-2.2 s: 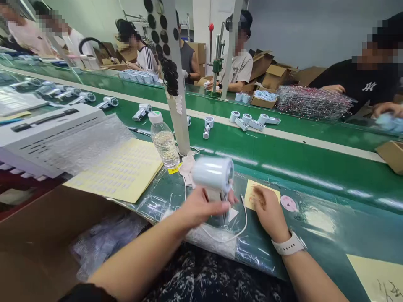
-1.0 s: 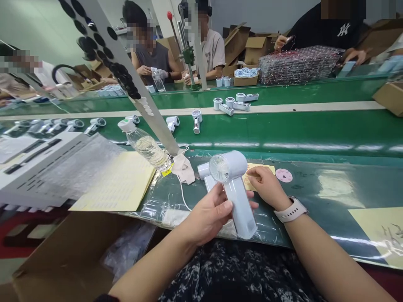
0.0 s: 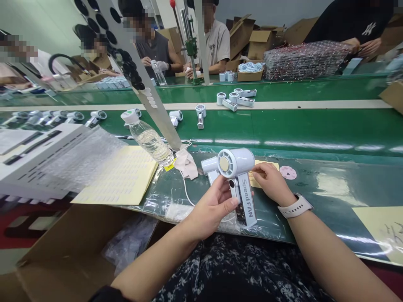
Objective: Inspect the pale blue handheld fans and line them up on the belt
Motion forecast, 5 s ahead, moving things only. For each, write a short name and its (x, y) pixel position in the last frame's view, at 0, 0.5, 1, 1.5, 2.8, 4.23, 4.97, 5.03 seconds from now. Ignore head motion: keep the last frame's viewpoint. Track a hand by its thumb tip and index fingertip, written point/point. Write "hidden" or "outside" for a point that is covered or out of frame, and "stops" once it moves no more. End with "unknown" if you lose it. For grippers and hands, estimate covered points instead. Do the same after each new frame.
pale blue handheld fan: (241, 181) (238, 180) (247, 190) (240, 201) hidden hidden hidden hidden
pale blue handheld fan: (210, 169) (210, 169) (210, 169) (210, 169) (200, 172) (161, 182) (171, 189) (171, 187)
pale blue handheld fan: (201, 116) (201, 116) (201, 116) (201, 116) (203, 111) (121, 175) (142, 196) (144, 195)
pale pink wiping cloth: (186, 164) (186, 164) (186, 164) (186, 164) (186, 164) hidden (198, 166) (197, 166)
left hand: (243, 199)/(241, 173) (246, 203)/(232, 177) (242, 202)/(235, 179) (230, 205)/(231, 190) (211, 191)/(215, 181) (155, 173)/(184, 184) (169, 177)/(193, 194) (169, 175)/(193, 192)
right hand: (254, 173)/(250, 173) (254, 173)/(251, 173) (256, 170)/(252, 172) (246, 183)/(243, 176) (203, 133)/(206, 127) (199, 150)/(200, 151) (192, 169)/(197, 160) (193, 167)/(197, 160)

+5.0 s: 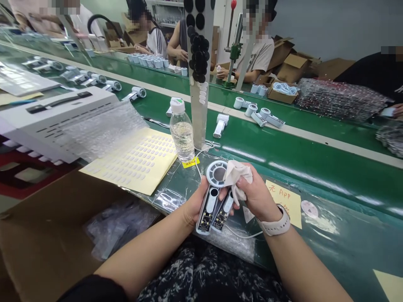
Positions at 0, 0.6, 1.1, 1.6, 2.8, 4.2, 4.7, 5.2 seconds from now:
pale blue handheld fan: (212, 194) (213, 199) (212, 205) (207, 192) (203, 179) (206, 181) (201, 179) (211, 184)
pale blue handheld fan: (224, 208) (228, 210) (227, 212) (229, 197) (218, 173) (220, 173) (220, 175) (228, 183)
pale pink wiping cloth: (237, 177) (234, 169) (220, 177) hidden (201, 174) stops
white charging cable: (249, 237) (249, 237) (249, 237) (249, 237) (219, 264) (220, 263) (252, 229) (252, 229)
left hand: (203, 177)/(220, 202) (211, 172)/(222, 203) (215, 176)/(223, 205) (198, 174)/(214, 203) (187, 173)/(212, 181) (189, 179)/(215, 184) (183, 170)/(210, 183) (193, 174)/(219, 192)
right hand: (237, 178)/(233, 170) (240, 166)/(224, 175) (212, 179)/(211, 179) unknown

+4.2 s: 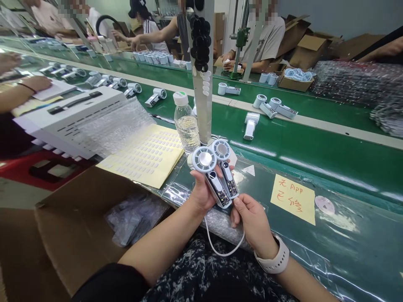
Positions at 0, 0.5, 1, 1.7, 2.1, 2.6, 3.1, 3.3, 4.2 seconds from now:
pale blue handheld fan: (210, 174) (205, 172) (215, 177) (223, 181) (231, 197) (231, 198) (219, 189) (220, 185) (245, 204)
pale blue handheld fan: (225, 166) (224, 168) (232, 176) (238, 186) (247, 209) (247, 210) (240, 199) (239, 193) (277, 213)
pale blue handheld fan: (251, 125) (251, 125) (251, 125) (251, 125) (251, 125) (251, 125) (251, 125) (267, 127) (243, 169)
white charging cable: (225, 254) (259, 222) stops
small white triangular wipe: (249, 170) (249, 170) (248, 163) (244, 166) (249, 180) (244, 179) (250, 169) stops
left hand: (192, 172)/(219, 177) (186, 163)/(214, 176) (197, 167)/(223, 185) (210, 166)/(229, 191) (227, 174)/(235, 208) (230, 176)/(237, 209) (206, 171)/(224, 204) (208, 168)/(226, 199) (250, 215)/(256, 196)
right hand: (232, 194)/(234, 211) (257, 170)/(254, 168) (247, 158)/(248, 161) (247, 153)/(239, 164) (245, 177)/(230, 159) (238, 170)/(229, 177) unknown

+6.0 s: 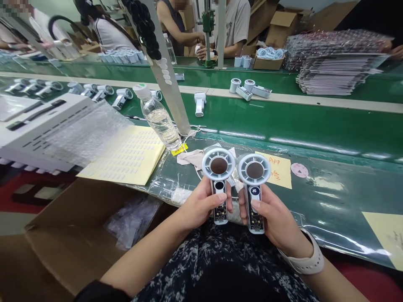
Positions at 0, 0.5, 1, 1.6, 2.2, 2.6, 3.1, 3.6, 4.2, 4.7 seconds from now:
pale blue handheld fan: (219, 183) (222, 184) (215, 179) (222, 177) (227, 183) (230, 184) (225, 189) (225, 193) (235, 190) (238, 187)
pale blue handheld fan: (254, 189) (256, 188) (266, 175) (263, 175) (255, 190) (258, 190) (257, 194) (264, 199) (272, 190) (266, 192)
left hand: (229, 194)/(227, 185) (232, 196)/(228, 183) (226, 197)/(223, 176) (233, 195)/(230, 178) (221, 178)/(223, 178) (228, 192)/(231, 174) (224, 199)/(238, 186) (224, 202)/(235, 204) (238, 205)/(239, 178) (235, 202)/(233, 181)
right hand: (248, 197)/(242, 192) (250, 194)/(246, 193) (261, 179)/(255, 171) (258, 179)/(253, 173) (265, 183)/(242, 185) (267, 183)/(249, 182) (257, 195)/(247, 186) (270, 186)/(256, 194) (282, 183)/(267, 177) (270, 182)/(263, 169)

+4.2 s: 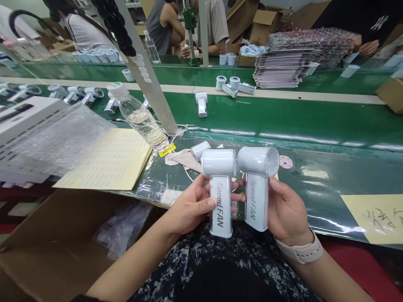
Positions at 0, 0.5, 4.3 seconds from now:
pale blue handheld fan: (220, 186) (224, 183) (161, 169)
pale blue handheld fan: (257, 183) (252, 186) (353, 162)
left hand: (222, 201)/(224, 174) (220, 198)/(220, 177) (163, 162)/(170, 163)
right hand: (266, 175)/(252, 171) (255, 175)/(248, 164) (340, 157)/(345, 151)

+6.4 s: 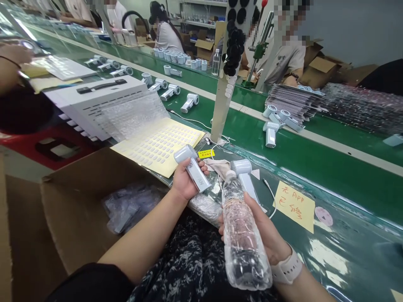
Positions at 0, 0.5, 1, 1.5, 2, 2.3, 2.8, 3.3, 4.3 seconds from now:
pale blue handheld fan: (191, 166) (190, 168) (201, 171) (237, 212) (257, 233) (247, 228) (237, 220) (294, 220) hidden
pale blue handheld fan: (245, 177) (245, 177) (245, 177) (245, 177) (245, 177) (245, 177) (245, 177) (245, 177) (251, 167)
pale pink wiping cloth: (219, 168) (219, 168) (221, 169) (255, 202) (274, 224) (272, 199) (218, 171) stops
clear plastic bottle with white cap: (242, 232) (212, 118) (204, 122) stops
left hand: (193, 159)/(197, 159) (191, 160)/(198, 162) (206, 163)/(210, 168) (262, 226)/(255, 225) (283, 259)/(276, 252) (271, 247)/(259, 246) (238, 220)/(243, 216) (294, 248)/(302, 205) (246, 183)/(253, 163)
right hand: (239, 192)/(223, 211) (197, 126)/(214, 116) (226, 166)/(224, 167) (259, 202)/(257, 205) (287, 208)/(280, 181) (278, 181)/(274, 164) (239, 160)/(246, 138) (263, 221)/(265, 206) unknown

